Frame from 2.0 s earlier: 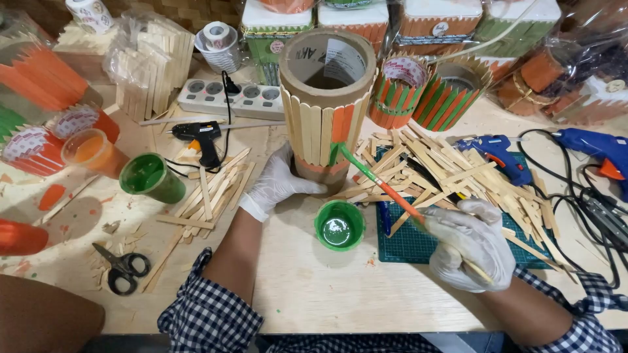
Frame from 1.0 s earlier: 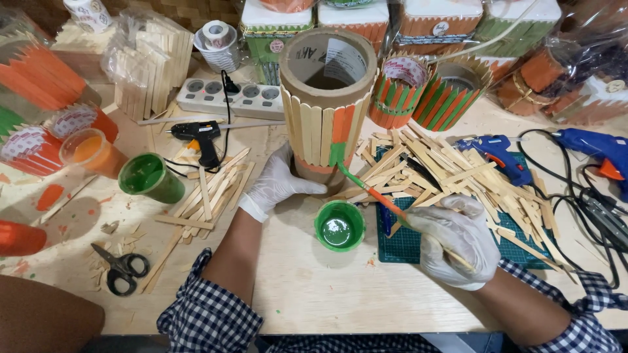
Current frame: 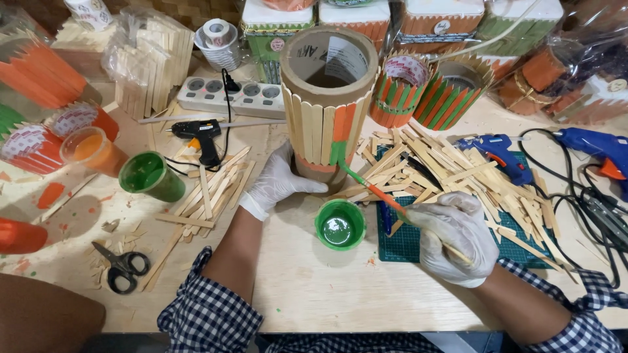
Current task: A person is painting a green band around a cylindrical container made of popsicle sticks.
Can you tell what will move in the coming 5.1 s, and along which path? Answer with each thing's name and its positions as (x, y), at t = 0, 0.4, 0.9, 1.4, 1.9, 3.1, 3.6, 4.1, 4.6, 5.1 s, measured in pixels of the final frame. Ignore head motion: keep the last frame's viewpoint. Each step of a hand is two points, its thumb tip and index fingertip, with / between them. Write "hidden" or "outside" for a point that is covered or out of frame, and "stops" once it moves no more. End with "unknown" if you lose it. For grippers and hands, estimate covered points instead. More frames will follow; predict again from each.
paintbrush with orange and green stains: (402, 211) (409, 211) (418, 211) (416, 208) (416, 208) (418, 219) (453, 209) (415, 223) (396, 241) (393, 230)
left hand: (329, 189)/(320, 139) (328, 192)/(319, 140) (330, 190)/(322, 138) (329, 192)/(320, 138) (330, 191)/(319, 137) (331, 191)/(317, 139) (329, 189)/(314, 136) (333, 189)/(307, 129) (331, 188)/(312, 131) (332, 187)/(314, 136)
right hand: (421, 223)/(406, 214) (431, 228)/(415, 219) (442, 238)/(426, 222) (439, 236)/(423, 219) (434, 234)/(419, 217) (439, 239)/(424, 224) (495, 229)/(465, 216) (438, 252)/(430, 232) (411, 268)/(397, 252) (396, 269)/(393, 239)

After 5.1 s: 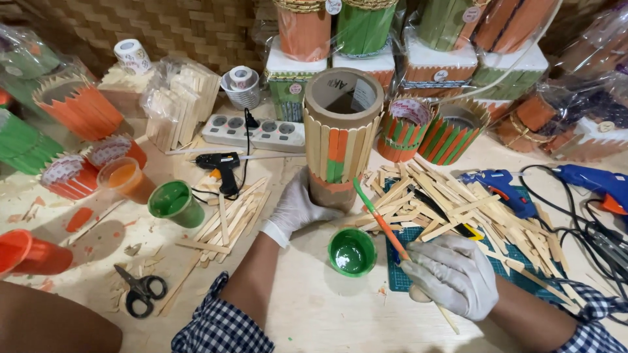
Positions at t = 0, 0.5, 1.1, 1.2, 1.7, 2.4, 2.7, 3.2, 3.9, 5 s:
paintbrush with orange and green stains: (404, 255) (410, 260) (396, 237) (396, 235) (396, 235) (397, 237) (394, 236) (426, 229) (390, 234) (446, 247)
right hand: (408, 292)/(405, 263) (418, 297)/(411, 266) (403, 270)/(401, 245) (402, 268)/(401, 244) (400, 268)/(400, 245) (404, 272)/(403, 249) (399, 267)/(397, 243) (451, 229)/(457, 221) (388, 230)/(387, 225) (478, 260)/(462, 247)

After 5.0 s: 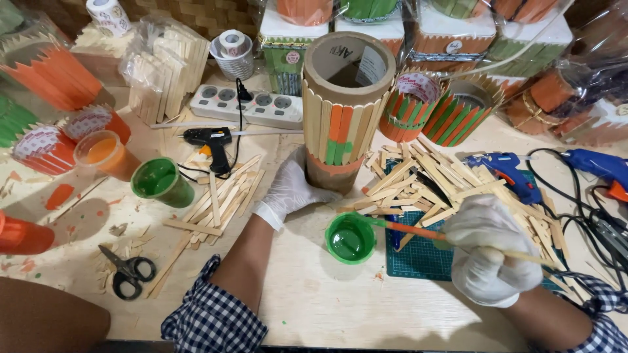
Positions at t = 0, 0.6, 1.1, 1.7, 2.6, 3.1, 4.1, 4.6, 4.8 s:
paintbrush with orange and green stains: (453, 239) (414, 227) (405, 222) (404, 223) (409, 229) stops
right hand: (489, 255)/(470, 240) (429, 264)/(417, 236) (419, 253)/(406, 229) (418, 253)/(404, 229) (425, 265)/(415, 238) (425, 263)/(412, 237) (419, 263)/(408, 240) (418, 260)/(410, 242) (422, 268)/(414, 241)

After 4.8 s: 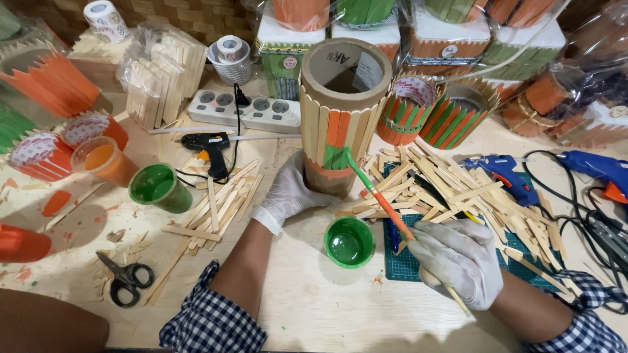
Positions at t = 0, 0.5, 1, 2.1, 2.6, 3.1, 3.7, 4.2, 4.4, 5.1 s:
paintbrush with orange and green stains: (408, 234) (405, 232) (398, 228) (402, 228) (402, 230) (404, 233) (396, 230) (418, 241) (415, 236) (394, 223)
left hand: (340, 200)/(325, 153) (338, 201)/(322, 151) (339, 199)/(323, 152) (339, 199)/(322, 153) (314, 151)/(334, 146) (315, 148)/(332, 143) (312, 143)/(322, 136) (336, 197)/(302, 126) (343, 202)/(322, 137) (343, 197)/(326, 146)
right hand: (421, 269)/(412, 243) (419, 269)/(408, 240) (409, 267)/(401, 238) (413, 266)/(404, 236) (414, 262)/(401, 236) (415, 262)/(403, 239) (409, 258)/(395, 236) (439, 275)/(424, 245) (429, 267)/(421, 241) (405, 253)/(400, 235)

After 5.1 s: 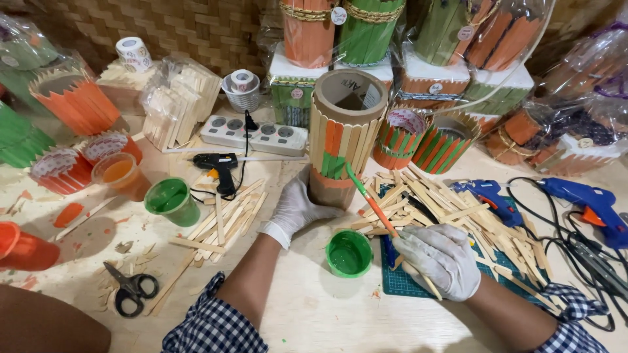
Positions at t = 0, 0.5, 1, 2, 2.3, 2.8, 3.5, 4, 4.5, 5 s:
right hand: (402, 259)/(397, 242) (394, 263)/(392, 244) (392, 255)/(389, 237) (392, 254)/(384, 236) (403, 269)/(396, 245) (402, 264)/(395, 245) (396, 254)/(386, 237) (394, 258)/(386, 240) (400, 268)/(399, 245) (394, 258)/(391, 238)

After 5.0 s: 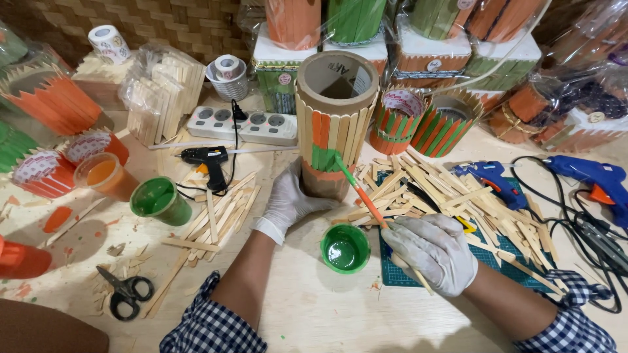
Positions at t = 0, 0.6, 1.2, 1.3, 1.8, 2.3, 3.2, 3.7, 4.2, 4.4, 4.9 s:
paintbrush with orange and green stains: (384, 226) (386, 228) (387, 224) (387, 227) (388, 227) (382, 230) (389, 234) (427, 229) (413, 219) (387, 226) (408, 216)
left hand: (337, 202)/(320, 159) (334, 197)/(318, 159) (336, 202)/(319, 157) (335, 202)/(319, 158) (333, 201)/(320, 160) (326, 180)/(317, 154) (348, 204)/(322, 158) (345, 199)/(320, 155) (343, 203)/(319, 152) (347, 205)/(326, 153) (345, 198)/(329, 156)
right hand: (390, 255)/(387, 234) (391, 255)/(390, 237) (391, 252)/(390, 235) (392, 253)/(391, 236) (392, 253)/(392, 236) (388, 257)/(385, 237) (400, 259)/(392, 242) (458, 226)/(446, 221) (397, 215)/(396, 220) (386, 217)/(386, 217) (408, 210)/(401, 214)

